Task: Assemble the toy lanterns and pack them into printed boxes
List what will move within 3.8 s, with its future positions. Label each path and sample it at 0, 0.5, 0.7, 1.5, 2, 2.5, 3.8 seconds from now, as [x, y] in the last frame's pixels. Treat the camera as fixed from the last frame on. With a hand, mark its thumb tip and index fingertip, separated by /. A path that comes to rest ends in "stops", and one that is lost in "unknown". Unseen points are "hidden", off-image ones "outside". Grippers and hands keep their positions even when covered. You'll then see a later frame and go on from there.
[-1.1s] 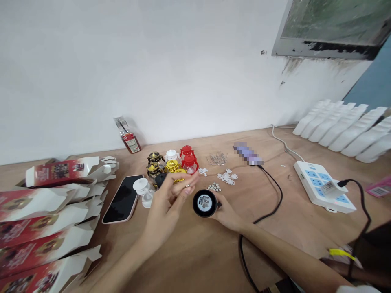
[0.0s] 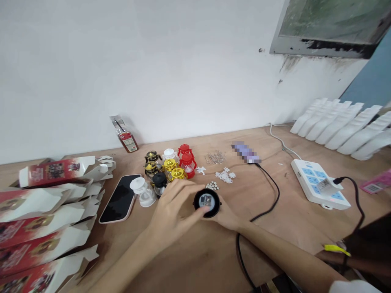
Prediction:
black toy lantern: [207, 203] [192, 213] [189, 201] [196, 207] stops
silver button battery: hidden hidden hidden [205, 200] [202, 206] [202, 210] hidden
left hand: [205, 210]/[205, 189] [202, 222]/[196, 199] [194, 211]/[187, 194] [196, 216]/[194, 196] stops
right hand: [197, 220]/[198, 203] [204, 219]/[195, 201] [215, 193]/[209, 190] [211, 202]/[206, 201] [207, 206]/[204, 206] [203, 207]/[205, 200] [233, 180]/[230, 178]

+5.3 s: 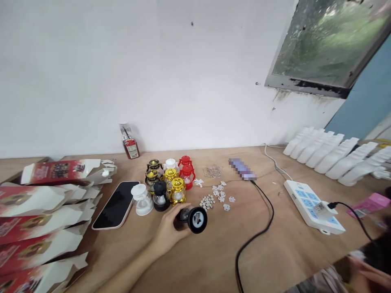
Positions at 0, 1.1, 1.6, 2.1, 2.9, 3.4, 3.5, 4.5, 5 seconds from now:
white battery cover: hidden hidden hidden hidden [197, 219] [196, 220] [195, 220] [200, 215] [201, 211]

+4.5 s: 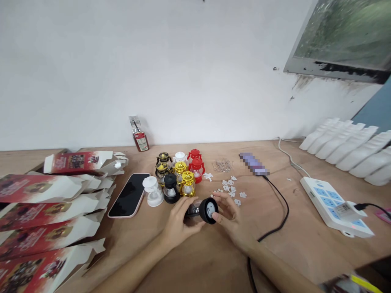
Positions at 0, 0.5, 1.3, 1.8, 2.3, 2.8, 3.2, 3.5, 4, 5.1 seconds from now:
white battery cover: [211, 210] [211, 206] hidden hidden [206, 215] [199, 213] [200, 212] [200, 212] [199, 208] [203, 212]
small white plastic tab: hidden hidden hidden hidden hidden hidden hidden [210, 175] [213, 190] [207, 209]
left hand: [200, 220]/[200, 200] [202, 222]/[198, 207] [201, 224]/[198, 211] [201, 223]/[198, 210] [197, 224]/[199, 201] stops
right hand: [212, 216]/[213, 197] [213, 215]/[211, 206] [208, 219]/[214, 208] [208, 219]/[214, 207] [209, 225]/[211, 208] [214, 180]/[209, 174] [213, 179]/[207, 177] [216, 179]/[208, 174] [215, 193]/[219, 190] [213, 215]/[212, 215]

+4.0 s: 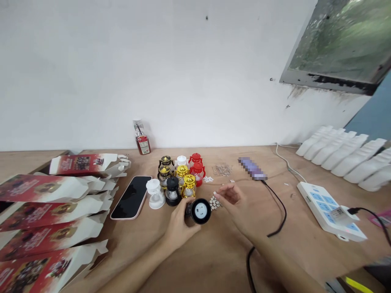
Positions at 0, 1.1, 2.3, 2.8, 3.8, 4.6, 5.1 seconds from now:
black toy lantern: [199, 211] [199, 213] [201, 215] [202, 216] [187, 204] [191, 209] [192, 217]
white battery cover: [200, 211] [204, 214] [206, 216] [207, 218] [188, 203] [192, 209] [193, 216]
small white plastic tab: [214, 193] [209, 210] [211, 213] [211, 214] hidden hidden hidden
left hand: [195, 223]/[195, 202] [197, 221]/[198, 203] [199, 222]/[199, 204] [200, 224]/[201, 205] [193, 212]/[185, 200] [190, 221]/[189, 201] [197, 222]/[193, 205]
right hand: [216, 196]/[220, 193] [214, 216]/[213, 216] [221, 215]/[215, 219] [219, 216]/[214, 220] [207, 212]/[204, 210] [226, 172]/[224, 173] [223, 169]/[223, 169]

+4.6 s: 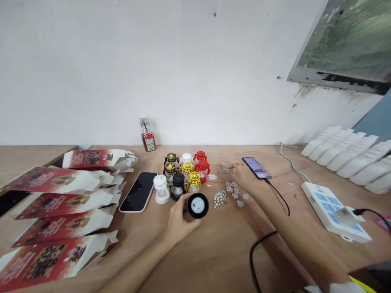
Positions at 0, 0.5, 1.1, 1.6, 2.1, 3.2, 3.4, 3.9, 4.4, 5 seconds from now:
black toy lantern: [197, 205] [198, 212] [199, 214] [200, 213] [199, 210] [199, 210] [199, 211] [196, 207] stops
white battery cover: [197, 205] [198, 212] [192, 210] [189, 212] [188, 210] [188, 210] [187, 209] hidden hidden hidden
metal wire handle: hidden hidden hidden [232, 161] [230, 161] [235, 165] [237, 165] [218, 195] [217, 200] [216, 200]
left hand: [196, 216]/[194, 197] [202, 218]/[198, 201] [204, 220]/[196, 201] [203, 219]/[197, 206] [202, 214]/[195, 204] [201, 214]/[195, 204] [200, 213]/[195, 204] [194, 205]/[188, 202] [189, 205]/[184, 202] [187, 205]/[184, 201]
right hand: [230, 171]/[228, 171] [227, 167]/[227, 168] [238, 159]/[237, 160] [237, 155]/[236, 156] [234, 157]/[233, 159] [236, 156]/[235, 156] [237, 156]/[234, 158] [223, 192]/[223, 195] [222, 197]/[222, 201] [220, 196]/[221, 200]

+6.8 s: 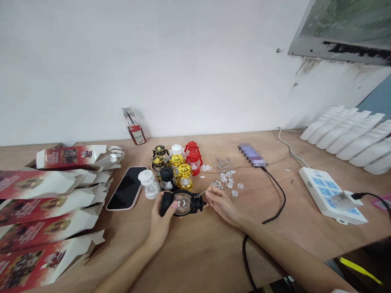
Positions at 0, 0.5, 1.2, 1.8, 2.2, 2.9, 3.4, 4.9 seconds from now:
black toy lantern: [181, 203] [186, 206] [196, 201] [196, 217] [198, 207] stops
metal wire handle: [203, 194] [207, 192] [212, 180] [198, 232] hidden hidden hidden hidden
red printed box: [44, 260] [44, 260] [44, 260] [44, 260] [44, 260] [44, 260] [52, 268] [173, 244]
left hand: [175, 200]/[172, 196] [179, 208]/[175, 199] [194, 213]/[189, 205] [195, 220]/[192, 206] [199, 225]/[190, 208] outside/[117, 265] [61, 278]/[70, 249] outside/[188, 279]
right hand: [206, 193]/[210, 199] [208, 191]/[212, 196] [216, 176]/[218, 181] [205, 255]/[196, 244] [206, 240]/[198, 227] [201, 258]/[197, 261] [201, 260]/[192, 260] [205, 272]/[194, 275]

